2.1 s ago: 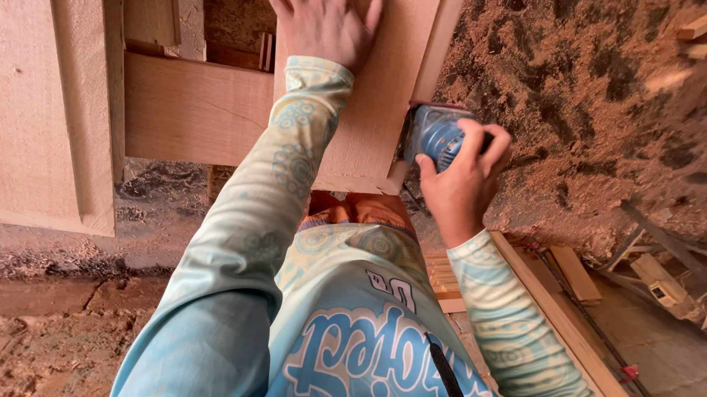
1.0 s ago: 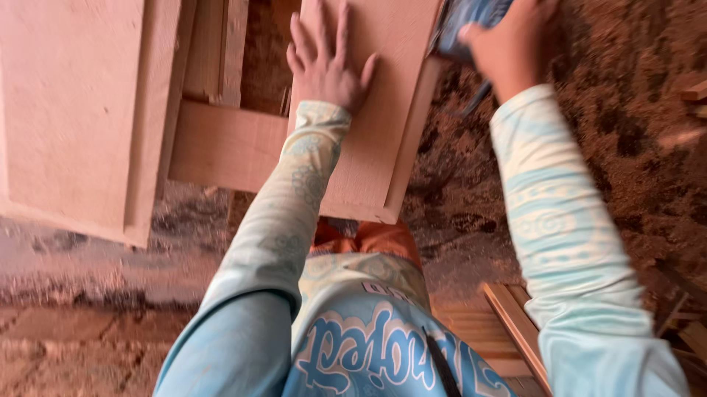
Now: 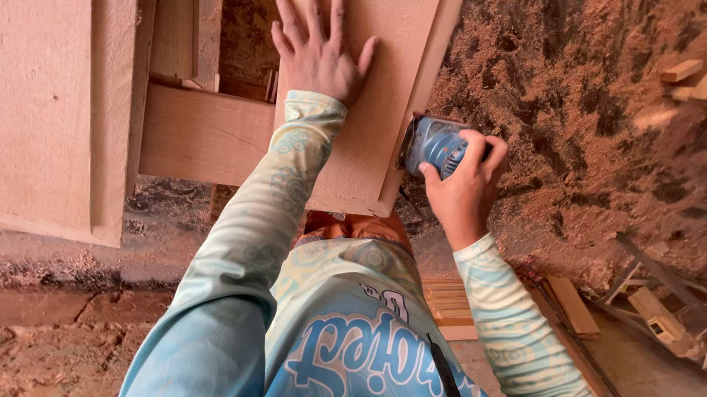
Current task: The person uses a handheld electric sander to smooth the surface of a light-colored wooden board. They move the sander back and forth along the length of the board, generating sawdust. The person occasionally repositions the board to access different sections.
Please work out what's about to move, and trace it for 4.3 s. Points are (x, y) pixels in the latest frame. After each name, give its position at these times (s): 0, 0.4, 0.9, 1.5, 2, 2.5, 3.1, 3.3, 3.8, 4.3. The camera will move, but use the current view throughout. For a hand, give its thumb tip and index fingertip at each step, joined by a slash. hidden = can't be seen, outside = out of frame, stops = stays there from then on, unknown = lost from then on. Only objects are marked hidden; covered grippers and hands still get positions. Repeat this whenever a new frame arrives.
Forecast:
blue electric palm sander: (440, 148) (449, 75) (429, 142) (407, 216) (441, 87) (424, 176) (407, 260) (422, 304) (394, 315) (337, 281)
left hand: (370, 37)/outside (367, 30)/outside (368, 35)/outside (366, 39)/outside (359, 27)/outside (359, 39)/outside (337, 95)/(311, 47) (326, 131)/(294, 91) (337, 137)/(298, 92) (407, 159)/(427, 110)
right hand: (425, 167)/(463, 134) (441, 94)/(481, 49) (474, 22)/outside (395, 229)/(427, 200) (434, 104)/(473, 63) unknown

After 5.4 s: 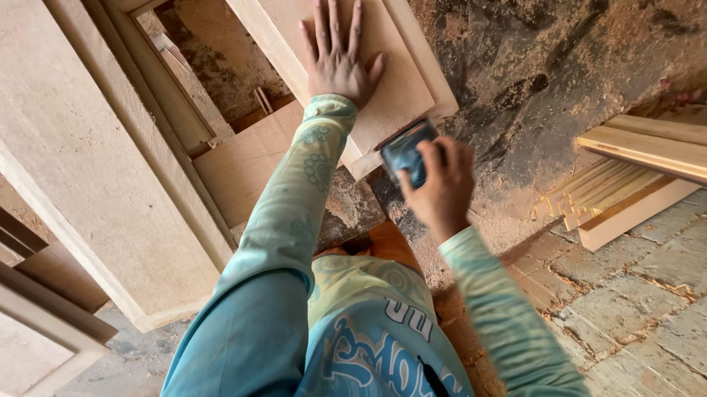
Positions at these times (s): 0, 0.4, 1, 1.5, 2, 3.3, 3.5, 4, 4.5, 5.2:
blue electric palm sander: (411, 154) (405, 157) (417, 147) (417, 147) (404, 156) (440, 128) (466, 112) (388, 163) (463, 116) (404, 154)
right hand: (404, 168)/(422, 147) (394, 175)/(412, 152) (410, 166)/(428, 144) (408, 167)/(427, 145) (395, 176)/(412, 153) (434, 151)/(456, 123) (460, 129)/(482, 105) (378, 188)/(393, 167) (456, 136)/(479, 110) (394, 179)/(410, 158)

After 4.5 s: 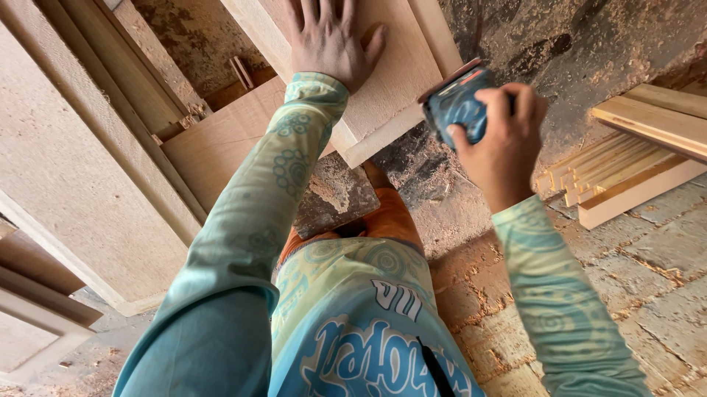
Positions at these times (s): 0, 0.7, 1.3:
blue electric palm sander: (462, 105) (397, 148) (437, 120)
right hand: (454, 126)/(480, 99) (386, 174)/(403, 152) (433, 144)/(455, 117)

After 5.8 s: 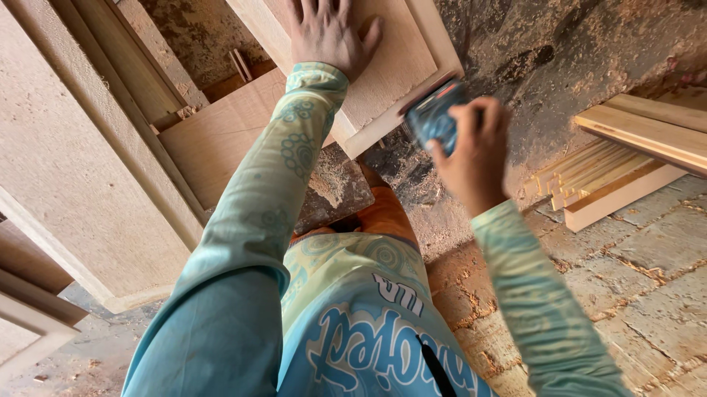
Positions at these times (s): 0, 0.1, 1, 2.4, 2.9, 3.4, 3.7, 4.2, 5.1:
blue electric palm sander: (437, 117) (411, 135) (394, 136) (362, 159) (385, 142) (462, 91) (531, 97) (530, 127) (573, 103)
light beveled wooden board: (345, 35) (345, 35) (345, 35) (345, 35) (345, 35) (345, 35) (345, 35) (209, 17) (259, 41)
right hand: (435, 141)/(456, 111) (406, 162)/(424, 136) (387, 164)/(404, 138) (351, 186)/(366, 165) (381, 169)/(397, 143) (459, 106)/(488, 71) (532, 105)/(582, 84) (541, 125)/(567, 110) (584, 107)/(620, 86)

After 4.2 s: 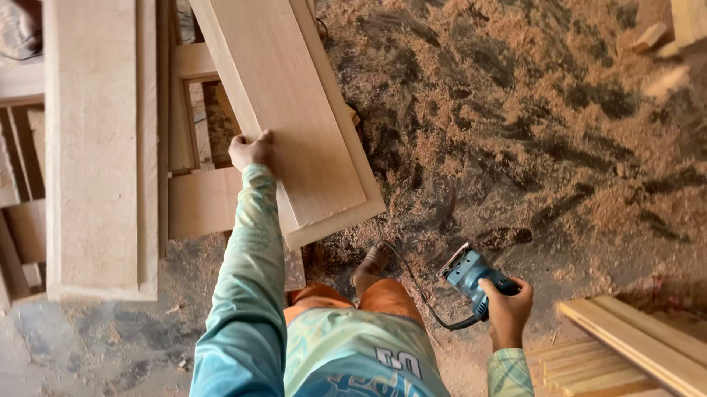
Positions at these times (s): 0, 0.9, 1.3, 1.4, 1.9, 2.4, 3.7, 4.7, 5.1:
blue electric palm sander: (477, 278) (511, 273) (545, 349) (552, 356) (569, 316) (517, 265) (373, 230) (357, 103) (351, 33)
light beveled wooden board: (281, 97) (303, 126) (333, 103) (340, 109) (344, 124) (298, 133) (302, 90) (329, 87) (329, 87)
left hand: (269, 134)/(256, 142) (349, 150)/(339, 113) (391, 148)/(391, 113) (401, 149)/(392, 116) (363, 71)/(326, 88) (268, 83)/(248, 108) (298, 135)/(251, 117) (301, 102)/(252, 78) (301, 106)/(254, 81)
right hand: (484, 279)/(509, 277) (517, 279)/(548, 276) (552, 346)/(576, 363) (558, 344)/(581, 363) (580, 312)/(605, 324) (526, 275)/(551, 269) (385, 248)/(364, 221) (363, 133)/(356, 100) (360, 69)/(352, 16)

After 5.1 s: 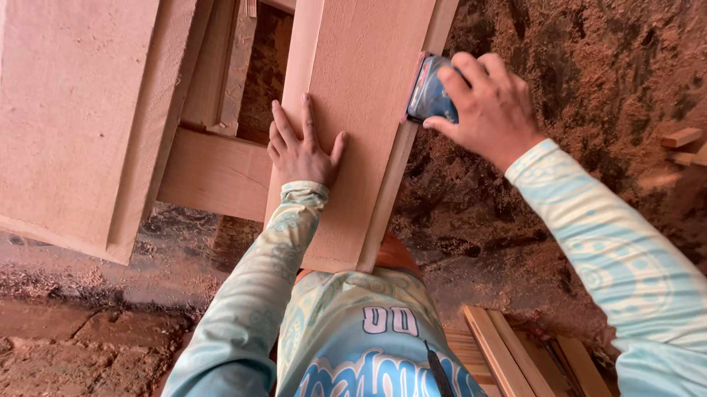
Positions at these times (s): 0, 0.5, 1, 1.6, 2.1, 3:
blue electric palm sander: (435, 90) (421, 164) (421, 173) (473, 6) (455, 85) (489, 199)
light beveled wooden board: (362, 88) (362, 88) (362, 88) (362, 88) (378, 88) (390, 90)
left hand: (344, 134)/(302, 94) (341, 143)/(299, 107) (347, 147)/(305, 112) (353, 146)/(316, 105) (371, 178)/(348, 137) (425, 23)/outside
right hand: (427, 130)/(445, 75) (433, 196)/(424, 148) (414, 193)/(425, 156) (469, 21)/outside (450, 98)/(471, 61) (486, 205)/(515, 177)

